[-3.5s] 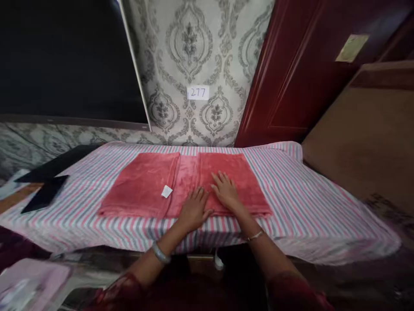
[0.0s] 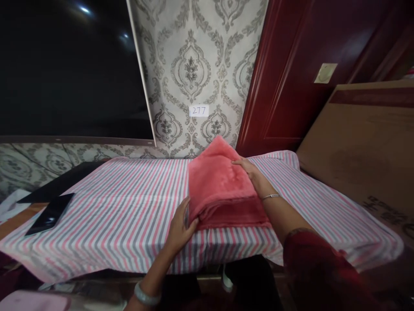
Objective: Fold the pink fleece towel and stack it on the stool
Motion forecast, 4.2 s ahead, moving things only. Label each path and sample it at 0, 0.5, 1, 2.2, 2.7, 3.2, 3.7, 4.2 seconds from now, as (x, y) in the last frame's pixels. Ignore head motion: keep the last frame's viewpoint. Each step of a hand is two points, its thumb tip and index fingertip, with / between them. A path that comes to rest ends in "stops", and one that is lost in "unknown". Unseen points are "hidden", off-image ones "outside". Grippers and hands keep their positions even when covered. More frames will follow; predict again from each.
pink fleece towel: (222, 184) (228, 192) (229, 190) (232, 189) (228, 186) (214, 191) (212, 189) (209, 191)
left hand: (196, 218)/(190, 199) (195, 203)/(191, 198) (202, 206)/(196, 200) (211, 210)/(205, 199) (198, 196)/(193, 187) (185, 212)/(186, 211) (198, 206)/(198, 201) unknown
right hand: (231, 164)/(227, 158) (244, 176)/(243, 173) (253, 182)/(252, 180) (262, 202)/(265, 190) (260, 201)/(262, 189) (239, 211)/(242, 196) (250, 211)/(249, 198) (300, 214)/(307, 206)

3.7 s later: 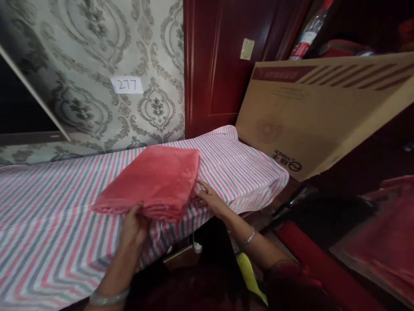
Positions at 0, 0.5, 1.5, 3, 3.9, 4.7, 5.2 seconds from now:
pink fleece towel: (155, 181) (153, 184) (149, 190) (152, 190) (157, 188) stops
right hand: (196, 190)/(197, 178) (238, 178)/(242, 171) (225, 169)/(224, 163) (182, 176)/(182, 168) (196, 187)/(198, 178) (198, 191)/(201, 182) (189, 165)/(192, 160)

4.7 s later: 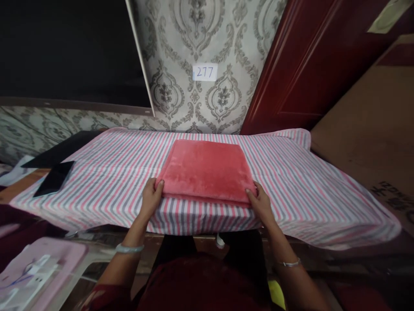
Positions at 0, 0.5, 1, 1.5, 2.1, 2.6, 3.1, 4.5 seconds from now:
left hand: (163, 182)/(160, 187) (172, 154)/(170, 154) (180, 138)/(175, 137) (172, 142)/(172, 147) (175, 143)/(174, 145) (174, 147)/(173, 153) (170, 163)/(168, 163) (164, 189)/(161, 184)
right hand: (247, 189)/(250, 181) (242, 159)/(245, 154) unknown

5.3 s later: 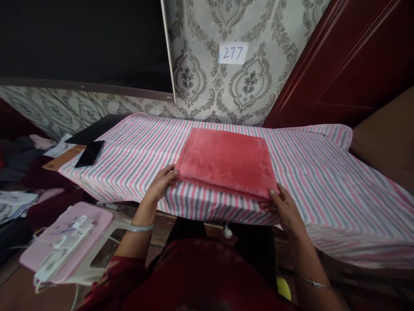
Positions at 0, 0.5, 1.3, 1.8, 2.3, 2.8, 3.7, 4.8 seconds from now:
left hand: (179, 171)/(180, 168) (185, 168)/(182, 168) (183, 168)/(179, 168) (209, 142)/(207, 132) (218, 136)/(212, 132) (217, 138)/(211, 133) (211, 133)/(208, 132) (207, 135)/(202, 131)
right hand: (266, 188)/(272, 181) (266, 185)/(270, 176) (266, 186)/(266, 181) (246, 146)/(252, 135) (234, 137)/(237, 136) (234, 141)/(237, 138) (244, 138)/(245, 139) (245, 140)/(246, 139)

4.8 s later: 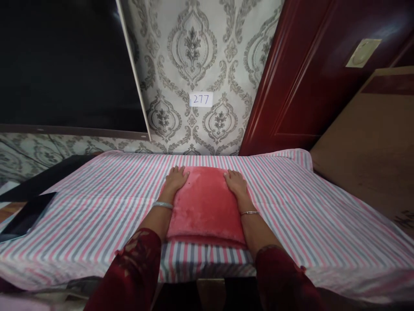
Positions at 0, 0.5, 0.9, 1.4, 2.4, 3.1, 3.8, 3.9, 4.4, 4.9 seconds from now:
left hand: (187, 172)/(183, 167) (204, 179)/(204, 172) (204, 183)/(203, 176) (202, 179)/(201, 172) (199, 211)/(194, 193) (201, 224)/(200, 207) (203, 229)/(202, 211) (201, 228)/(200, 210) (178, 219)/(172, 203) (178, 220)/(172, 204)
right hand: (226, 174)/(227, 172) (208, 177)/(206, 171) (209, 181)/(207, 175) (211, 178)/(209, 171) (212, 209)/(213, 194) (210, 226)/(206, 209) (209, 230)/(204, 214) (211, 230)/(207, 212) (237, 224)/(236, 209) (237, 225)/(236, 209)

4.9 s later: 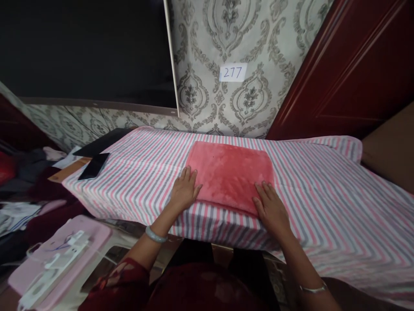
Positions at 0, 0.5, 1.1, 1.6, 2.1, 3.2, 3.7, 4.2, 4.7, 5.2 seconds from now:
left hand: (200, 184)/(195, 171) (196, 170)/(196, 161) (215, 149)/(210, 144) (213, 149)/(209, 145) (214, 146)/(210, 142) (228, 155)/(226, 150) (229, 173)/(228, 162) (229, 180)/(228, 168) (226, 179)/(224, 165) (205, 186)/(203, 172)
right hand: (254, 197)/(255, 185) (263, 183)/(259, 175) (242, 152)/(245, 150) (243, 153)/(246, 151) (243, 151)/(246, 149) (232, 155)/(231, 150) (233, 173)/(232, 164) (232, 179)/(231, 169) (238, 181)/(237, 169) (247, 200)/(244, 185)

